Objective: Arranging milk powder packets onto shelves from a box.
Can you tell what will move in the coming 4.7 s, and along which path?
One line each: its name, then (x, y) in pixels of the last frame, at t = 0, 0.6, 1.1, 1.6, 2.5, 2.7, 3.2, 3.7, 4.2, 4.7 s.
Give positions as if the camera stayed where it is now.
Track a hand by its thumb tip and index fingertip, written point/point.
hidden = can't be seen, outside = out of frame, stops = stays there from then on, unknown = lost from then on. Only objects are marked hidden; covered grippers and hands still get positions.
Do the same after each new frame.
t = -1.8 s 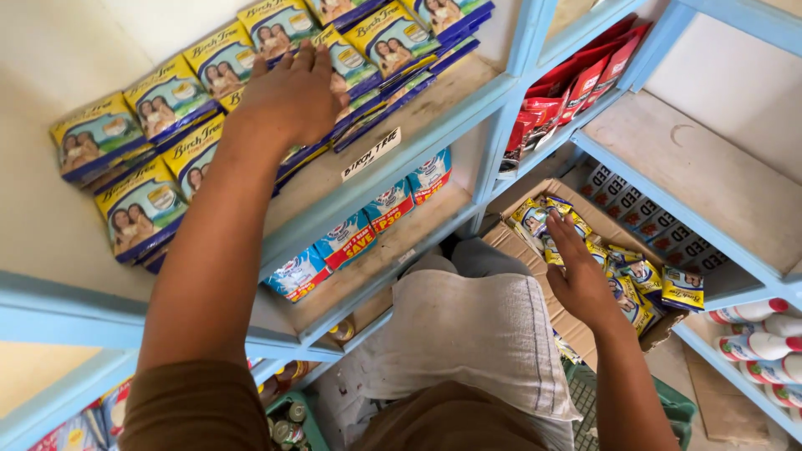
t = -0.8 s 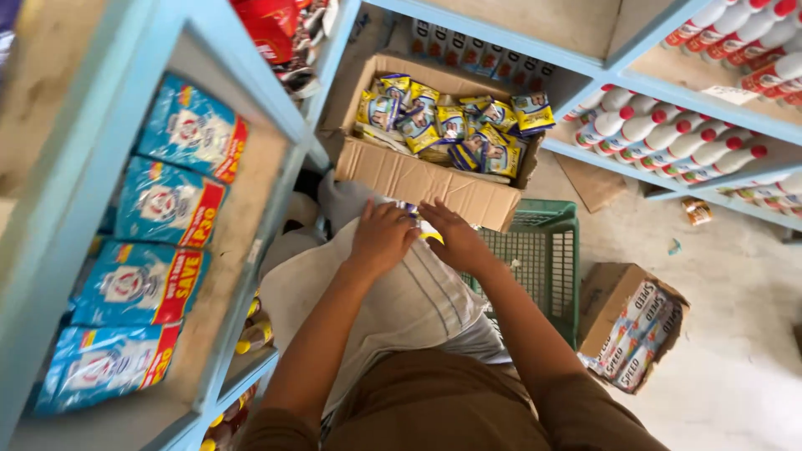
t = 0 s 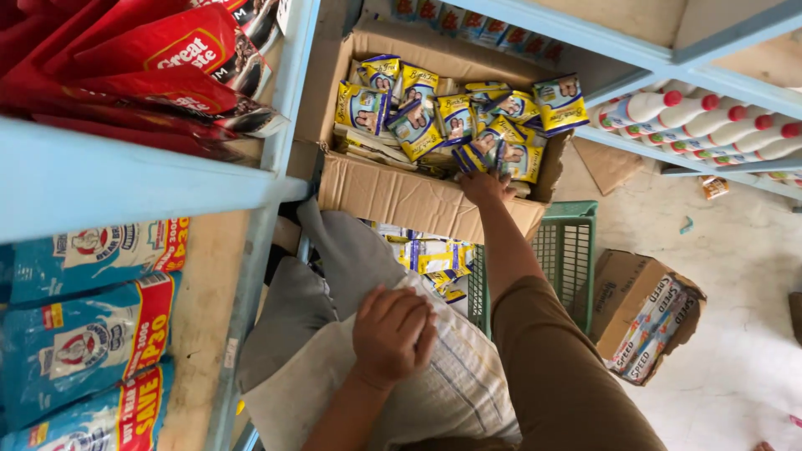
yellow Birch Tree milk powder packet: (477, 153) (479, 151) (472, 329) outside outside outside outside outside outside outside
left hand: (432, 315)/(427, 310) (439, 313)/(434, 308) (444, 383)/(426, 329) outside outside outside outside outside outside outside
right hand: (459, 177)/(470, 170) (488, 157)/(496, 153) (506, 316)/(512, 296) outside outside outside outside outside outside outside

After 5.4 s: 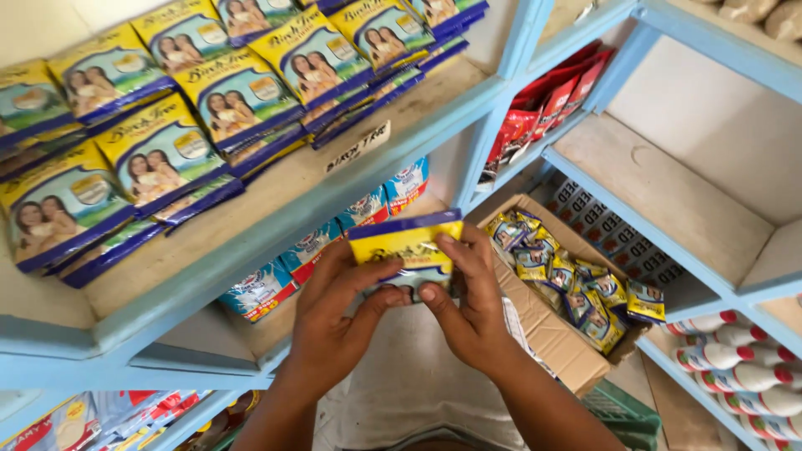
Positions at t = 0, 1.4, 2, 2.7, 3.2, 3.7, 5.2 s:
yellow Birch Tree milk powder packet: (405, 254) (96, 188) (32, 197) (35, 163) stops
yellow Birch Tree milk powder packet: (531, 263) (531, 263) (531, 263) (531, 263) (531, 263) (531, 263) (530, 285)
left hand: (401, 301)/(400, 269) (186, 289)/(154, 259) (195, 303)/(187, 268) (194, 297)/(187, 260) (385, 277)/(393, 275) (509, 296)/(516, 287) (513, 271)/(508, 253)
right hand: (422, 291)/(437, 244) (147, 198)/(108, 125) (49, 209)/(13, 152) (116, 150)/(60, 74) (556, 107)/(522, 102) (577, 255)/(572, 252) (550, 295)/(555, 285)

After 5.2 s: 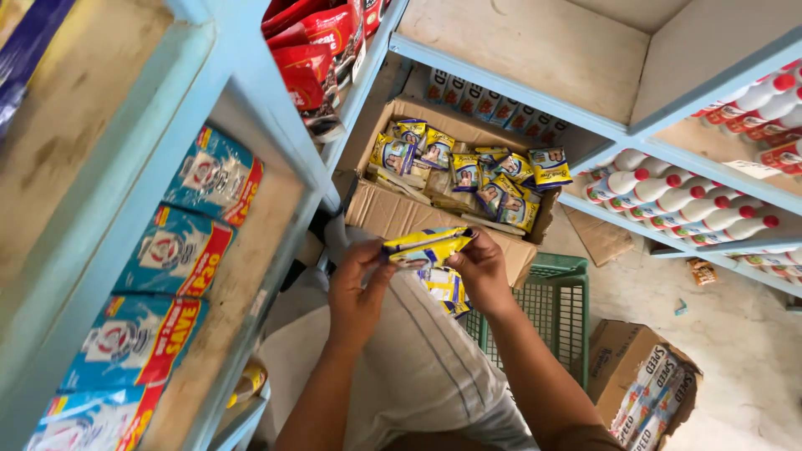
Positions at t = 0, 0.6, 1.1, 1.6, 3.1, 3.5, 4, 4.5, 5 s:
yellow Birch Tree milk powder packet: (426, 247) (366, 394) (319, 437) outside (245, 441) outside outside outside outside
left hand: (392, 267)/(378, 246) (348, 390)/(335, 383) (297, 429)/(286, 434) outside outside outside unknown
right hand: (450, 252)/(451, 237) (376, 364)/(379, 349) (347, 399)/(348, 391) outside/(385, 441) (282, 431)/(266, 386) outside outside outside outside

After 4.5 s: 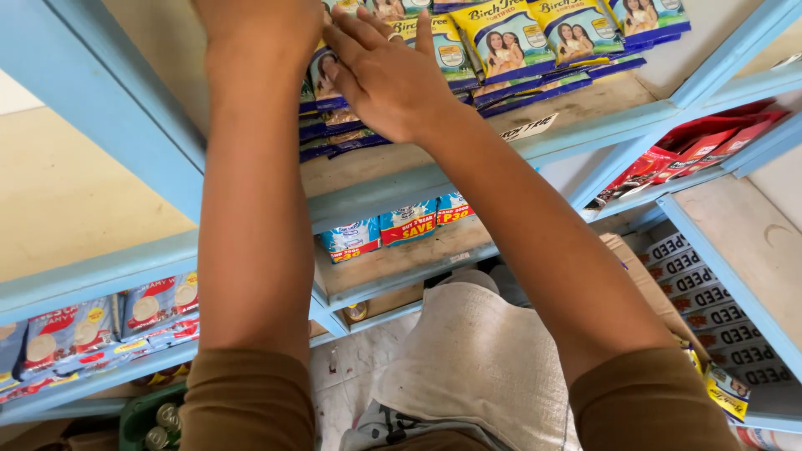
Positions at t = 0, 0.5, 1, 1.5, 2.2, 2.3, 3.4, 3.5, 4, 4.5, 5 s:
yellow Birch Tree milk powder packet: (341, 69) (343, 65) (367, 57) stops
yellow Birch Tree milk powder packet: hidden hidden hidden hidden hidden hidden (633, 341) (635, 338) (637, 336) (660, 323) (628, 354)
left hand: outside/(294, 3) (320, 53)/(297, 55) (350, 62)/(333, 9) (406, 117)/(390, 32) (634, 311)/(667, 292) (645, 348)/(671, 339) (637, 327)/(635, 326) (636, 327)/(634, 325) (632, 326)/(630, 327) (643, 328)/(641, 312) (646, 336)/(651, 325)
right hand: (338, 65)/(330, 18) (335, 59)/(323, 23) (396, 134)/(358, 12) (444, 113)/(418, 39) (740, 235)/(788, 186) (752, 264)/(781, 229) (637, 343)/(623, 341) (646, 341)/(638, 343) (635, 328)/(628, 325) (670, 350)/(666, 347) (708, 392)/(734, 382)

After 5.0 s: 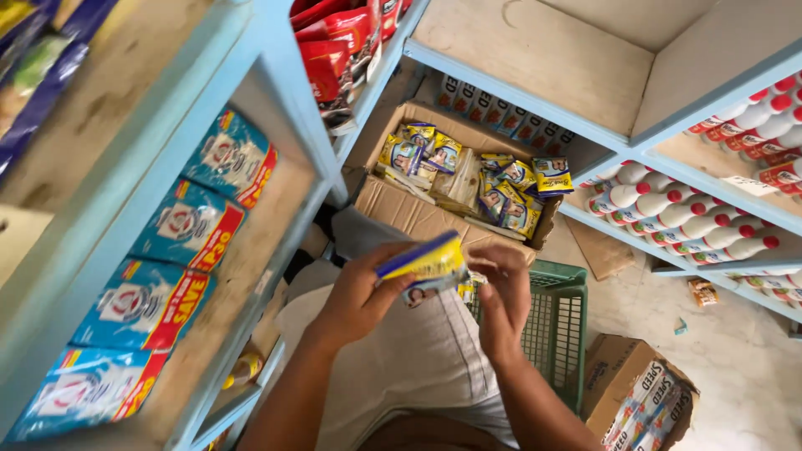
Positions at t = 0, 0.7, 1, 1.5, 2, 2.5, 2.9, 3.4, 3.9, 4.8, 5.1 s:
yellow Birch Tree milk powder packet: (424, 267) (366, 355) (359, 412) (316, 375) (299, 355) (256, 370) outside outside outside outside outside
left hand: (404, 267)/(407, 244) (352, 362)/(340, 356) (334, 392)/(303, 383) (269, 377)/(258, 374) (292, 418)/(253, 373) (241, 432)/(196, 401) unknown
right hand: (478, 275)/(485, 254) (375, 348)/(379, 341) (367, 362)/(367, 361) (343, 388)/(343, 331) (328, 360)/(316, 332) (297, 395)/(269, 343) outside outside outside outside outside

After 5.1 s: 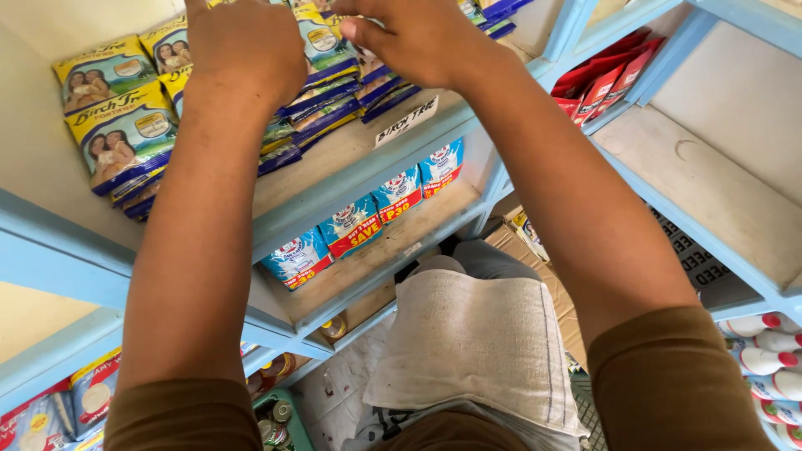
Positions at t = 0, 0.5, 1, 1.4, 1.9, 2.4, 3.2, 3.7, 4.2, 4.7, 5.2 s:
yellow Birch Tree milk powder packet: (636, 327) (636, 327) (636, 327) (636, 327) (636, 327) (642, 322) (664, 275) (578, 233) (571, 245) (565, 250) (585, 261)
left hand: (280, 48)/(275, 47) (282, 35)/(278, 31) (546, 242)/(577, 212) (568, 327)/(571, 314) (588, 322)/(578, 317) (613, 313)/(605, 311) (593, 270)/(606, 286) (560, 279)/(566, 270) (513, 253)/(500, 238) (520, 256)/(519, 247) (525, 256)/(525, 248)
right hand: (345, 30)/(338, 11) (442, 47)/(429, 31) (646, 169)/(635, 154) (659, 322)/(655, 318) (596, 307)/(597, 306) (602, 315)/(610, 320) (652, 311)/(665, 310) (597, 296)/(611, 283) (568, 263)/(578, 259) (558, 268)/(585, 245) (565, 263)/(587, 246)

